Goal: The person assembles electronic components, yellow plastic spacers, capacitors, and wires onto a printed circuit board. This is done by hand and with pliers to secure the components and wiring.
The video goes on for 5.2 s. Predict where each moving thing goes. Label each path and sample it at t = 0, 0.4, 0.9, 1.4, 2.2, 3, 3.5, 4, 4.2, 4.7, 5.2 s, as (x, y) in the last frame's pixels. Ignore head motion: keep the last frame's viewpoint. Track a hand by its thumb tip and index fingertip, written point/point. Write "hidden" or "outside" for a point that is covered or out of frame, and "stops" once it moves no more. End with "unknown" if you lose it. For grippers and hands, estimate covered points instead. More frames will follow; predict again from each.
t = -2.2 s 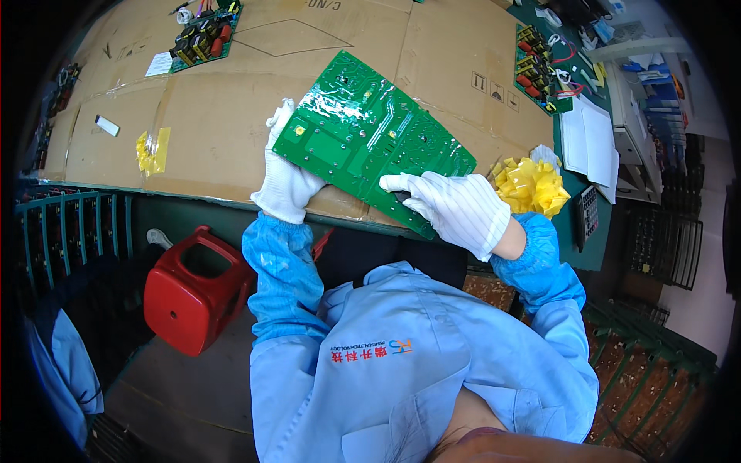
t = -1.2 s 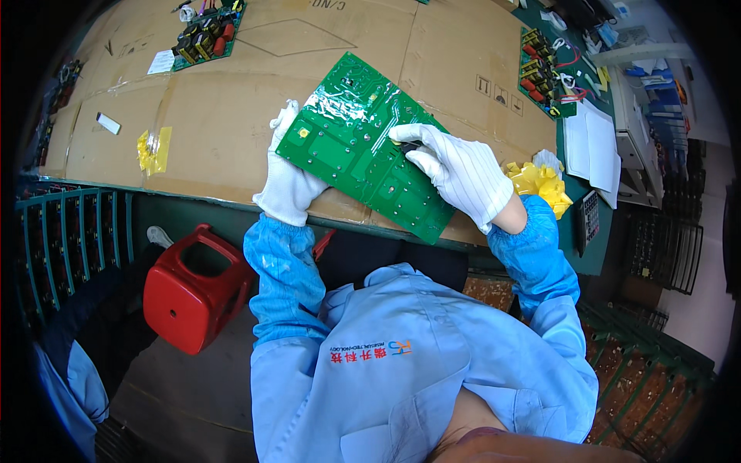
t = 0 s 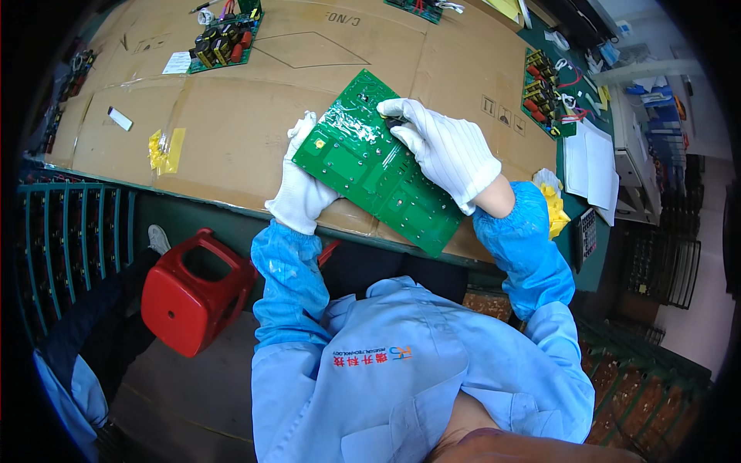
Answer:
green circuit board with capacitors and wires: (352, 137) (353, 139) (357, 125) (356, 141) (421, 175) (326, 193) (345, 179) (287, 206) (290, 197) (297, 178) (296, 162)
green circuit board with capacitors and wires: (423, 199) (423, 199) (427, 211) (424, 196) (446, 101) (377, 139) (390, 132) (364, 149) (350, 146) (375, 147) (349, 111)
small dark blade tool: (394, 123) (389, 115) (337, 151) (430, 133) hidden (472, 211) (456, 191) hidden hidden hidden hidden
left hand: (302, 113)/(344, 110) (303, 113)/(344, 110) (313, 110)/(348, 109) (303, 111)/(348, 110) (434, 214)/(434, 147) (300, 249)/(331, 216) (360, 248)/(358, 225) (274, 214)/(277, 189) (262, 186)/(240, 160) (330, 185)/(313, 149) (314, 104)/(277, 115)
right hand: (395, 132)/(390, 114) (391, 124)/(381, 106) (343, 162)/(334, 144) (441, 146)/(429, 116) (563, 241)/(576, 217) (461, 212)/(467, 186) (449, 197)/(452, 171) (419, 152)/(405, 111) (390, 138)/(382, 109) (410, 146)/(403, 105) (333, 89)/(353, 96)

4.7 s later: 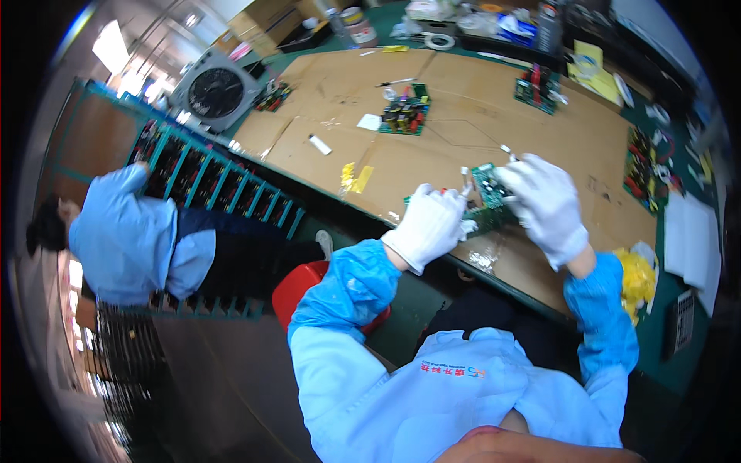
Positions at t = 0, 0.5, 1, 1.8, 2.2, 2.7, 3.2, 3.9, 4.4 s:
green circuit board with capacitors and wires: (446, 215) (447, 207) (478, 208) (486, 216) (482, 221) (476, 220) (475, 220) (479, 223) (512, 237)
green circuit board with capacitors and wires: (496, 199) (486, 181) (567, 171) (577, 177) stops
small dark blade tool: hidden hidden hidden hidden (543, 248) (506, 260) (502, 260) hidden hidden
left hand: (466, 225)/(459, 199) (463, 170)/(439, 173) (499, 251)/(495, 207) (477, 257)/(480, 240) (451, 253)/(461, 239) (478, 265)/(488, 238) (471, 264)/(482, 259) (478, 268)/(486, 261) (515, 301)/(531, 279)
right hand: (513, 196)/(506, 168) (475, 161)/(490, 169) (599, 142)/(598, 153) (619, 140)/(619, 116) (537, 250)/(544, 233) (509, 269)/(511, 256) (504, 265)/(504, 252) (502, 264)/(489, 246) (641, 303)/(650, 281)

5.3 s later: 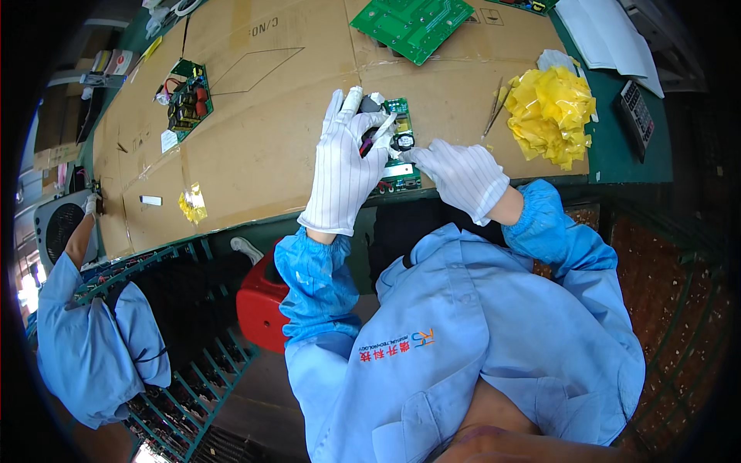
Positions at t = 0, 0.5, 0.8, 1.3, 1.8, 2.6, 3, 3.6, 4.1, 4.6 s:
green circuit board with capacitors and wires: (382, 147) (387, 146) (390, 144) (389, 147) (394, 145) (322, 144) (316, 142) (346, 144) (349, 135) (351, 136)
small dark blade tool: (406, 159) (413, 133) (420, 133) hidden hidden (438, 110) hidden hidden hidden hidden
metal tweezers: (496, 110) (496, 110) (496, 110) (496, 110) (496, 110) (469, 111) (455, 112) (442, 111) (394, 142) (398, 134)
left hand: (384, 137)/(382, 118) (382, 141)/(383, 120) (377, 142)/(379, 118) (371, 141)/(377, 112) (369, 141)/(381, 108) (341, 159)/(309, 129) (387, 135)/(376, 115) (341, 188)/(326, 171) (381, 181)/(359, 161) (382, 182)/(361, 165)
right hand: (434, 168)/(411, 156) (425, 135)/(415, 123) (428, 136)/(413, 125) (427, 137)/(410, 127) (584, 110)/(584, 85) (453, 110)/(451, 97) (452, 106)/(448, 91) (434, 124)/(427, 110) (408, 152)/(386, 138) (409, 147)/(390, 131)

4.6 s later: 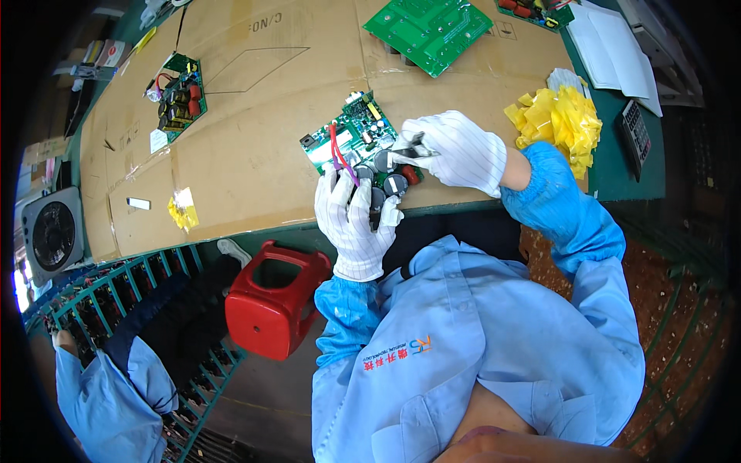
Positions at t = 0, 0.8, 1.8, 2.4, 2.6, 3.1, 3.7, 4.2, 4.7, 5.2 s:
green circuit board with capacitors and wires: (360, 148) (355, 143) (233, 51) stops
green circuit board with capacitors and wires: (428, 30) (428, 30) (413, 13) (403, 144) (405, 143) (405, 138) (406, 139) (405, 137) stops
metal tweezers: (410, 148) (617, 128) (611, 177) (495, 163) (493, 163) (455, 168) (465, 150) (451, 160) (478, 152) (617, 143)
left hand: (386, 194)/(367, 178) (414, 188)/(395, 141) (404, 40)/(385, 28) (352, 186)/(344, 171) (400, 180)/(386, 153) (405, 165)/(405, 139) (407, 165)/(405, 139) (405, 165)/(405, 141) (404, 163)/(402, 141) (440, 173)/(437, 148)
right hand: (415, 160)/(397, 142) (623, 120)/(619, 115) (587, 155)/(604, 140) (480, 172)/(484, 155) (479, 165)/(481, 154) (451, 179)/(442, 162) (450, 168)/(440, 153) (450, 175)/(439, 155) (453, 167)/(448, 158) (612, 136)/(613, 127)

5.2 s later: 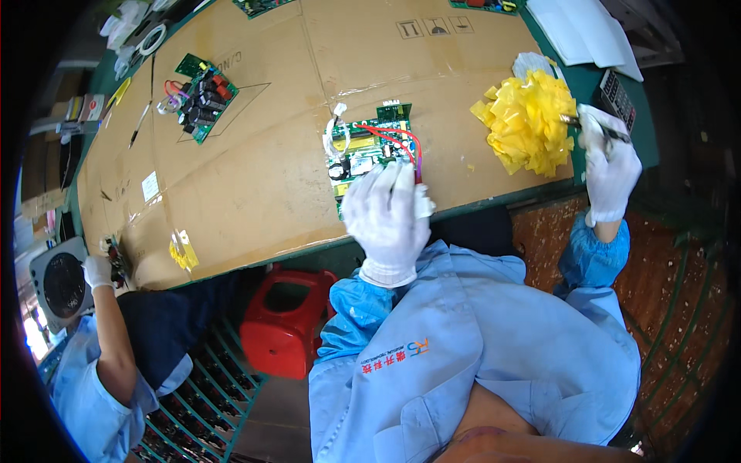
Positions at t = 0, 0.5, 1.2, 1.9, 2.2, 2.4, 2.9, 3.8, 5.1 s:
green circuit board with capacitors and wires: (374, 156) (371, 172) (304, 164) (319, 163) (318, 164) (317, 162) (317, 166) (330, 176) (338, 173)
small dark blade tool: hidden (442, 117) (350, 145) (384, 185) (382, 190) (381, 188) hidden hidden (368, 140)
metal tweezers: (596, 127) (531, 112) (433, 105) stops
left hand: (415, 189)/(407, 166) (367, 211)/(375, 192) (367, 200)/(356, 181) (361, 202)/(350, 185) (363, 203)/(356, 193) (361, 204)/(358, 196) (362, 203)/(355, 191) (313, 127)/(301, 105) (313, 127)/(310, 119)
right hand: (590, 120)/(590, 110) (459, 116)/(440, 90) (364, 151)/(334, 134) (390, 191)/(382, 173) (389, 196)/(377, 174) (390, 196)/(375, 175) (394, 188)/(367, 177) (445, 164)/(435, 138) (373, 140)/(360, 133)

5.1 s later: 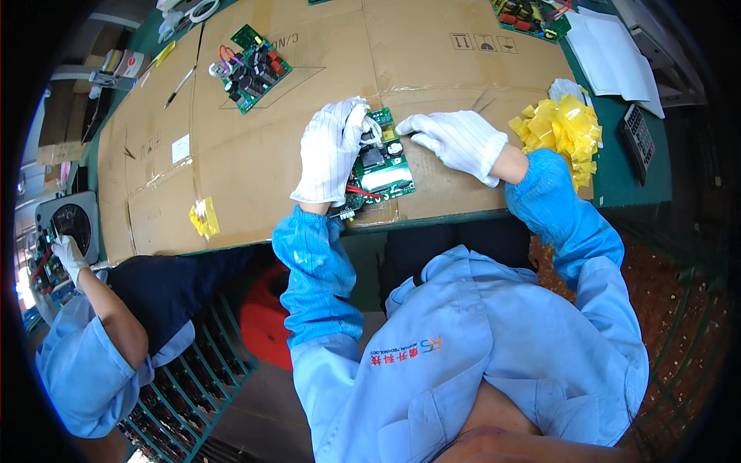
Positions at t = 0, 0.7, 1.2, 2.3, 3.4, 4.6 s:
green circuit board with capacitors and wires: (376, 162) (376, 163) (374, 165) (369, 158) (272, 35) hidden
small dark blade tool: (410, 135) (399, 138) (399, 139) hidden (568, 164) (522, 207)
long green circuit board panel with components: (530, 15) (530, 15) (530, 15) (530, 15) (530, 15) (369, 61)
left hand: (361, 114)/(358, 107) (354, 114)/(356, 106) (345, 117)/(347, 108) (334, 189)/(336, 175) (290, 59)/(286, 24) (288, 68)/(317, 58)
right hand: (415, 136)/(403, 128) (407, 143)/(395, 133) (408, 144)/(394, 135) (583, 175)/(582, 142) (558, 170)/(577, 133) (516, 223)/(527, 201)

